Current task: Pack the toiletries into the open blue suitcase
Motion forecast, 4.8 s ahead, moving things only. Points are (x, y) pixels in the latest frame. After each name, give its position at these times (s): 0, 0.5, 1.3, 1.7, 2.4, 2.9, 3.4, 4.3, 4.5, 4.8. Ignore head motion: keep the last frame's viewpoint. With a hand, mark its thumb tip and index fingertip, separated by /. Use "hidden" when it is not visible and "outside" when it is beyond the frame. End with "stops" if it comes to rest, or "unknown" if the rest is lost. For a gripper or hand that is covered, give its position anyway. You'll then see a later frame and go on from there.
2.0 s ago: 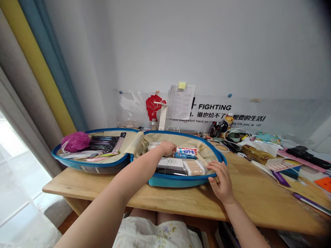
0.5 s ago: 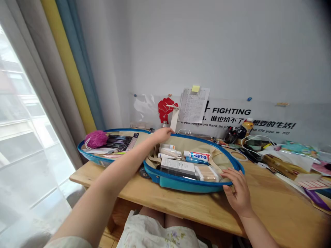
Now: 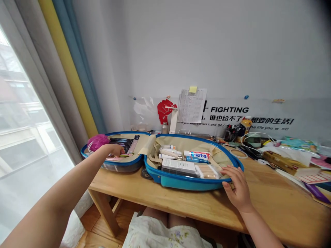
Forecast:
slim pink and green packet: (121, 156) (123, 154) (175, 160) (174, 163) stops
slim pink and green packet: hidden hidden hidden hidden hidden (125, 154) (130, 136) (171, 165) stops
left hand: (124, 157)/(124, 155) (122, 157)/(120, 155) (170, 161)/(171, 157) (168, 162)/(169, 158) (143, 137)/(144, 137) (124, 156)/(124, 153) (131, 139)/(131, 139) (168, 166)/(169, 161) (168, 166)/(167, 163) (172, 166)/(168, 164)

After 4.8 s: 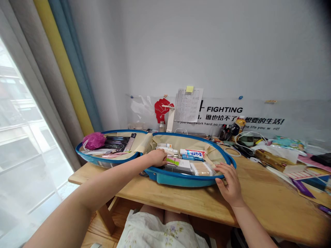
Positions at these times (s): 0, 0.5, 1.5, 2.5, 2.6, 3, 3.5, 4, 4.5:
slim pink and green packet: hidden (120, 152) (135, 134) (169, 158) (170, 158) (166, 157) stops
magenta mesh bath pouf: (94, 141) (94, 141) (94, 141) (94, 141) (94, 141) (94, 141) (98, 139) (117, 120) (200, 144)
left hand: (168, 164)/(164, 161) (127, 149)/(125, 147) (136, 136)/(135, 136) (168, 161)/(171, 157) (168, 161)/(170, 157) (156, 139)/(157, 133) (102, 143)/(95, 138) (114, 123)/(113, 121) (194, 146)/(196, 143)

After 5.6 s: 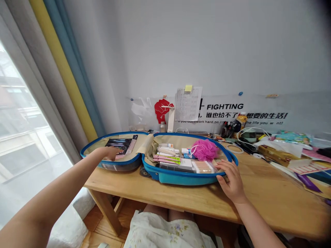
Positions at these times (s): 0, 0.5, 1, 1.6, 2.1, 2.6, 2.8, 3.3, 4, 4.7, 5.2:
round pink sponge: (117, 157) (130, 139) (171, 160) (170, 164) (167, 164) stops
flat white packet: (103, 155) (103, 155) (103, 155) (103, 155) (106, 147) (109, 143) (116, 127) (185, 141) (185, 151) stops
pack of makeup brushes: (122, 145) (122, 145) (122, 145) (122, 145) (122, 145) (122, 145) (122, 145) (122, 145) (122, 145) (119, 144) (127, 131)
left hand: (115, 159)/(124, 152) (128, 141)/(131, 140) (173, 162)/(173, 155) (167, 168)/(174, 157) (133, 146)/(130, 138) (116, 139)/(113, 140) (118, 125)/(119, 127) (182, 143)/(189, 139) (177, 139)/(178, 134) (126, 152)/(130, 141) (121, 137)/(126, 132)

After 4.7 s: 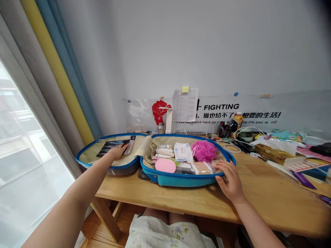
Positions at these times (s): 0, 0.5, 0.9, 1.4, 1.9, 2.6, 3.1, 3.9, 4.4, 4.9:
open blue suitcase: (152, 161) (152, 161) (152, 161) (152, 161) (152, 161) (152, 161) (169, 162) (190, 163) stops
pack of makeup brushes: (116, 147) (124, 134) (161, 147) (163, 156) (164, 155) (165, 155) (165, 155) (202, 156) (201, 157) (213, 145)
left hand: (124, 155)/(128, 144) (118, 139)/(123, 134) (149, 148)/(161, 143) (150, 157)/(159, 153) (165, 156)/(162, 149) (137, 162)/(138, 158) (159, 166)/(161, 160) (134, 170)/(136, 160) (131, 170)/(133, 162) (131, 171)/(133, 162)
right hand: (216, 175)/(213, 168) (215, 175)/(213, 168) (216, 175)/(213, 168) (216, 175)/(213, 167) (216, 175)/(213, 168) (218, 175)/(218, 170) (250, 165)/(246, 165) (215, 157)/(217, 158) (215, 158)/(219, 161) (230, 139)/(230, 142)

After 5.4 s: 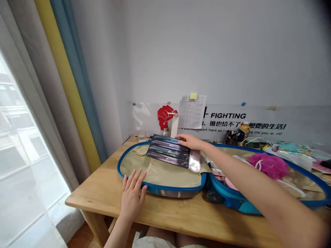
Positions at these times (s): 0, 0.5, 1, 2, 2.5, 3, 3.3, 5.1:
flat white packet: (240, 166) (240, 166) (240, 166) (246, 169) (235, 162) (216, 141) (157, 163) (150, 172)
pack of makeup brushes: (172, 153) (154, 158) (153, 158) (157, 159) stops
right hand: (179, 142)/(174, 138) (158, 151)/(157, 152) (153, 171)/(148, 171) (223, 160)/(224, 155) (237, 166)/(234, 159) (223, 146)/(219, 141) (169, 168)/(161, 161) (245, 161)/(251, 150)

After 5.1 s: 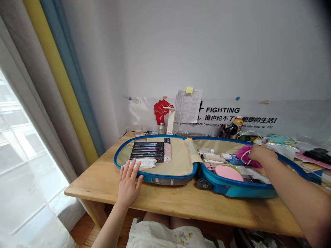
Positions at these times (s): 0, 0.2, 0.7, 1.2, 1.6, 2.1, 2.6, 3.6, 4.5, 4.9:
magenta mesh bath pouf: (249, 156) (238, 136) (138, 144) (124, 155) (126, 152) stops
white, red and blue toothpaste tube: (230, 157) (230, 157) (230, 157) (230, 157) (230, 157) (230, 156) (231, 156) (206, 130) (144, 159) (148, 160)
right hand: (235, 152)/(241, 142) (236, 138)/(240, 129) (142, 145)/(144, 138) (129, 150)/(126, 149) (151, 140)/(150, 134) (218, 156)/(216, 155) (228, 152)/(229, 153) (207, 134)/(206, 128) (143, 160)/(143, 156) (146, 153)/(144, 147)

